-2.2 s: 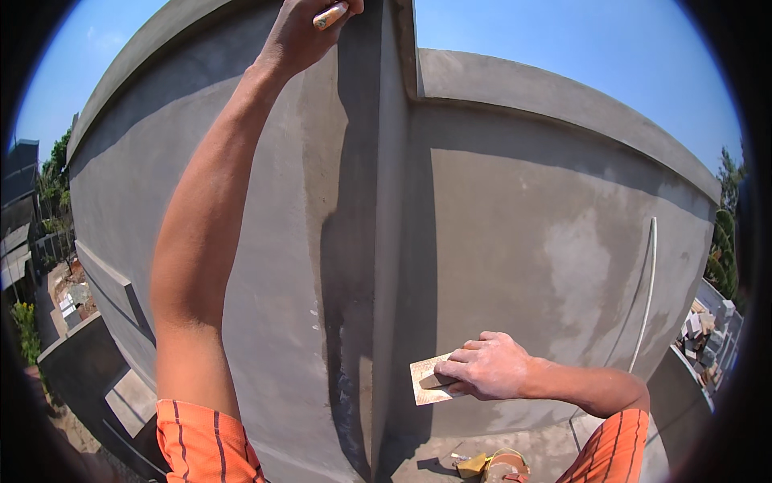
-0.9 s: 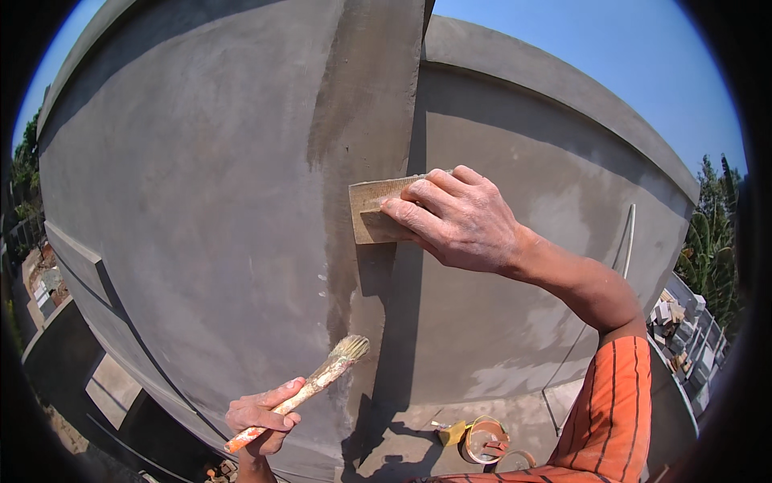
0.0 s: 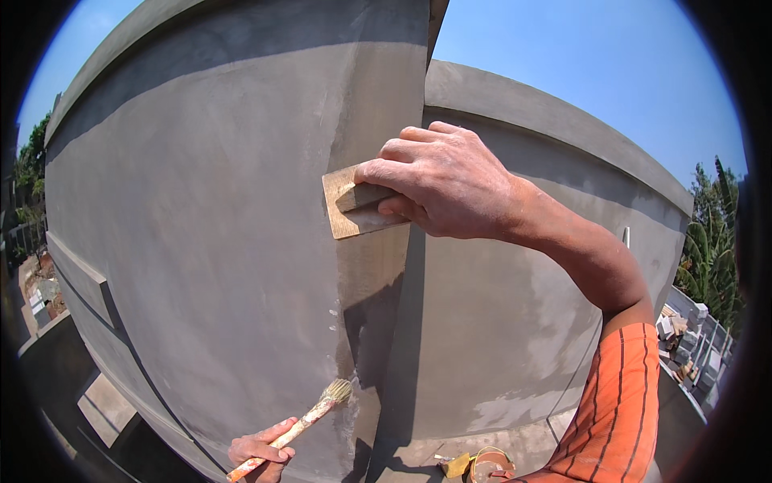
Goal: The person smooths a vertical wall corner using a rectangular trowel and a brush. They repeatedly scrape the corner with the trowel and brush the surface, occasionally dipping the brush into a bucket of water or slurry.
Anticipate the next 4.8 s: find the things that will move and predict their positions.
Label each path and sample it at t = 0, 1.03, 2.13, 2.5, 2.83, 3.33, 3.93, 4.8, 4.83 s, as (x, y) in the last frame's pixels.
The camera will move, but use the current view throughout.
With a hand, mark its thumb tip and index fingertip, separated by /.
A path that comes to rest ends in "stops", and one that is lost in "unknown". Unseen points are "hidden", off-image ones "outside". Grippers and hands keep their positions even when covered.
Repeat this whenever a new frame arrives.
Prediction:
rectangular hand trowel: (368, 199) (379, 43) (414, 246) (429, 295) (460, 54) (422, 122) (514, 147) (443, 13) (409, 21)
worn paintbrush with orange-tipped handle: (304, 421) (309, 426) (377, 400) (354, 353) (341, 374) (290, 207) (376, 28) (244, 351) (239, 352)
left hand: (296, 450)/(286, 455) (299, 447)/(290, 452) (364, 446)/(352, 457) (338, 402)/(324, 402) (326, 417)/(311, 419) (274, 255)/(260, 265) (407, 30)/(406, 38) (241, 396)/(232, 410) (238, 399)/(228, 413)
right hand: (383, 203)/(372, 179) (376, 46)/(374, 37) (412, 212)/(387, 235) (415, 272)/(397, 282) (452, 33)/(442, 34) (429, 114)/(422, 91) (522, 148)/(518, 126) outside (398, 9)/(402, 7)

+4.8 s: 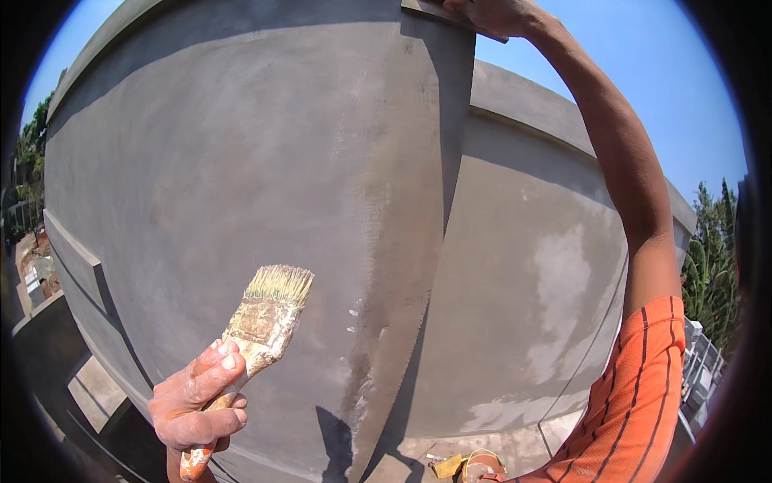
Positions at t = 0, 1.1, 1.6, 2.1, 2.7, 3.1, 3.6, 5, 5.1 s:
rectangular hand trowel: (449, 14) (496, 0) (411, 23) (476, 14) (411, 214) (457, 20) (434, 65) (474, 91) (448, 87)
worn paintbrush with orange-tipped handle: (251, 350) (256, 382) (268, 377) (285, 372) (372, 334) (310, 315) (315, 337) (293, 384) (300, 388)
left hand: (247, 401)/(237, 417) (251, 424)/(243, 438) (267, 420)/(257, 433) (278, 418)/(267, 430) (344, 390)/(335, 401) (294, 369)/(277, 381) (301, 385)/(284, 393) (286, 437)/(265, 447) (301, 438)/(277, 448)
right hand: (440, 1)/outside outside (425, 11)/(419, 6) (446, 4)/outside (399, 206)/(378, 190) (458, 22)/(449, 11) (438, 52)/(430, 43) (407, 67)/(406, 53) (400, 57)/(398, 45)

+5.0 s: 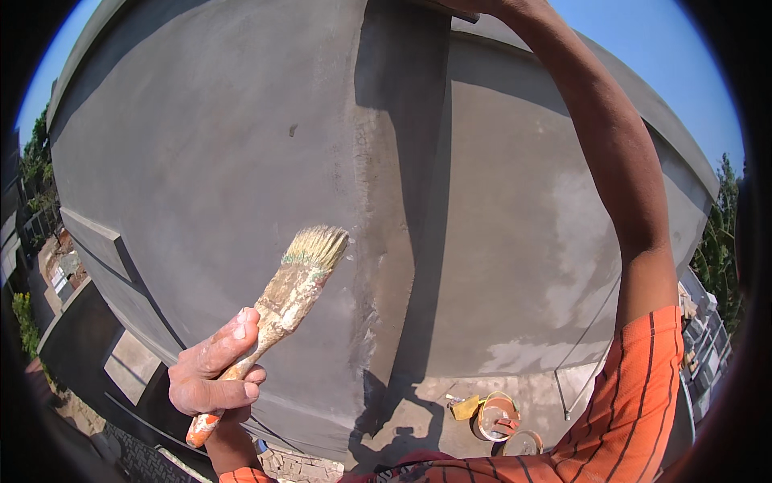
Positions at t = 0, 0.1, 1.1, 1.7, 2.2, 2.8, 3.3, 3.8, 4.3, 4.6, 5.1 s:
rectangular hand trowel: (449, 8) (422, 8) (403, 129) (387, 196) (427, 318) outside outside outside outside (407, 114) (465, 311)
worn paintbrush with orange-tipped handle: (275, 320) (282, 323) (254, 341) (246, 352) (364, 360) (325, 348) (320, 350) (341, 340) (348, 341) (352, 340) (409, 322)
left hand: (271, 376)/(250, 387) (285, 376)/(262, 387) (250, 388)/(234, 397) (248, 401)/(233, 407) (341, 389)/(325, 387) (315, 378)/(298, 378) (318, 380)/(299, 380) (341, 374)/(320, 372) (344, 374)/(327, 377) (350, 371)/(336, 376) (397, 347)/(387, 353)
right hand: outside outside (419, 134)/(405, 119) (399, 196)/(399, 177) (440, 300)/(410, 295) outside outside outside outside (417, 100)/(419, 89) (469, 293)/(443, 291)

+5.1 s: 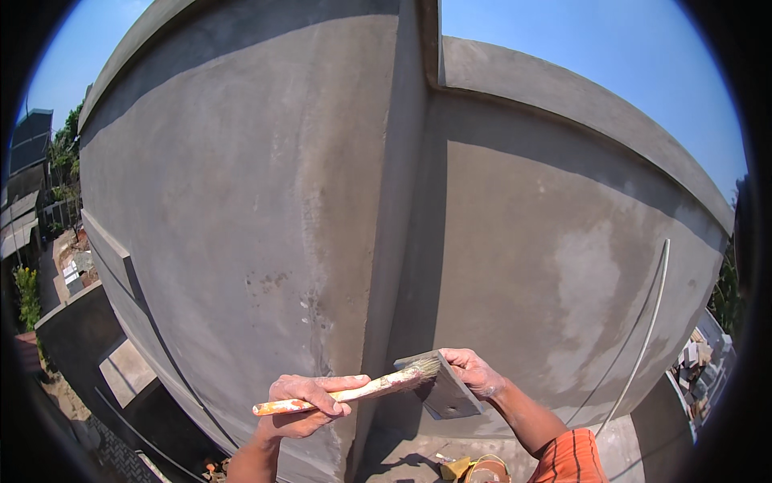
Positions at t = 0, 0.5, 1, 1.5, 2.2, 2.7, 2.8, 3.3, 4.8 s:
rectangular hand trowel: (440, 386) (462, 429) (476, 419) (411, 73) (406, 25) outside (441, 19) outside (398, 51)
worn paintbrush with orange-tipped handle: (362, 390) (338, 215) (328, 23) (269, 318) (259, 342) (265, 348) (264, 349) (236, 286) (216, 291)
left hand: (346, 410)/(333, 413) outside (323, 45)/(320, 53) (270, 355)/(256, 366) (258, 375)/(243, 377) (260, 382)/(244, 383) (253, 380)/(243, 382) (240, 322)/(229, 332) (217, 331)/(203, 345)
right hand: (445, 370)/(423, 363) (471, 417)/(458, 412) (491, 407)/(475, 405) (434, 81)/(417, 51) outside/(401, 10) outside (405, 12)/(399, 5) outside (400, 25)/(406, 24)

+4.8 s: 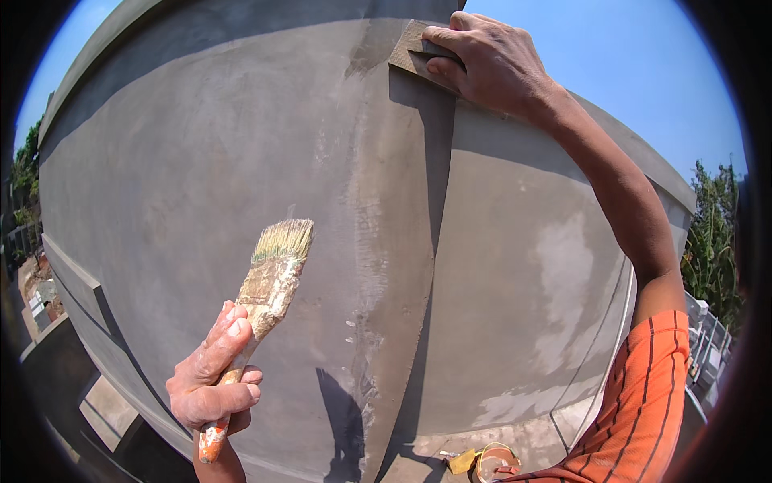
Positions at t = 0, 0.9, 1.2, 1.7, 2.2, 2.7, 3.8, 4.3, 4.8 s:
rectangular hand trowel: (428, 58) (419, 104) (487, 8) (453, 280) (568, 266) (558, 270) (561, 284) (558, 283) (538, 148)
worn paintbrush with orange-tipped handle: (255, 324) (259, 354) (278, 379) (398, 372) outside (378, 152) (400, 215) outside (304, 226)
left hand: (263, 371)/(251, 393) (270, 414)/(258, 423) (284, 431)/(272, 440) (375, 439)/(358, 439) outside (373, 171)/(366, 196) (398, 266)/(393, 271) outside/(390, 4) (323, 258)/(322, 276)
right hand: (435, 33)/(437, 32) (424, 93)/(418, 68) outside (441, 266)/(411, 241) (569, 253)/(547, 241) (559, 262)/(541, 247) (560, 276)/(543, 263) (560, 275)/(542, 259) (541, 158)/(539, 126)

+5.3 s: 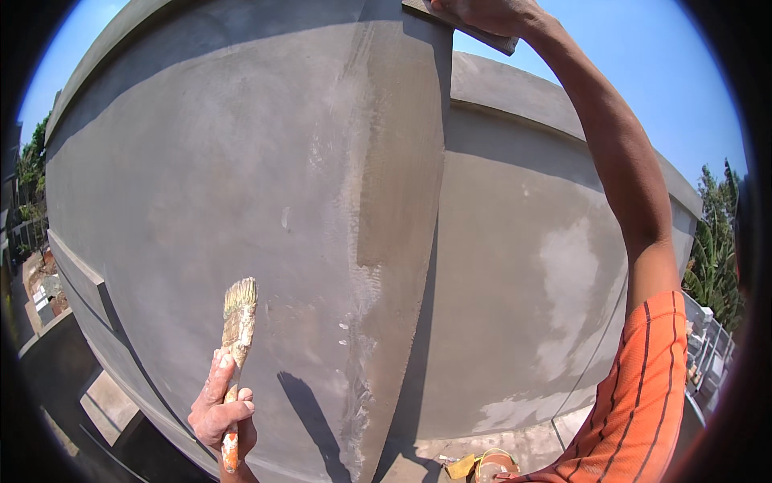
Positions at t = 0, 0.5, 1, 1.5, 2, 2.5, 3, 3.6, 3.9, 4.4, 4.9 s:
rectangular hand trowel: (461, 24) (399, 76) (530, 83) (459, 7) (485, 3) (392, 331) (491, 270) (386, 312) (431, 138) (504, 44) (427, 36)
worn paintbrush with orange-tipped handle: (234, 360) (235, 371) (266, 405) (279, 400) (264, 400) (290, 422) (311, 417) (323, 445) (317, 452) (308, 452) (303, 455)
left hand: (245, 393)/(243, 408) (254, 403)/(248, 416) (282, 446)/(268, 455) (284, 430)/(281, 440) (273, 435)/(268, 447) (284, 466)/(273, 470) (292, 475)/(266, 463) outside outside outside/(275, 482) outside
right hand: (424, 17)/(422, 12) (401, 106)/(400, 84) (520, 53)/(517, 31) (428, 8)/(430, 0) (422, 38)/(420, 27) (410, 344)/(406, 307) (514, 264)/(482, 241) (392, 310)/(384, 295) (437, 158)/(435, 128) (507, 41)/(499, 21) (434, 26)/(429, 9)

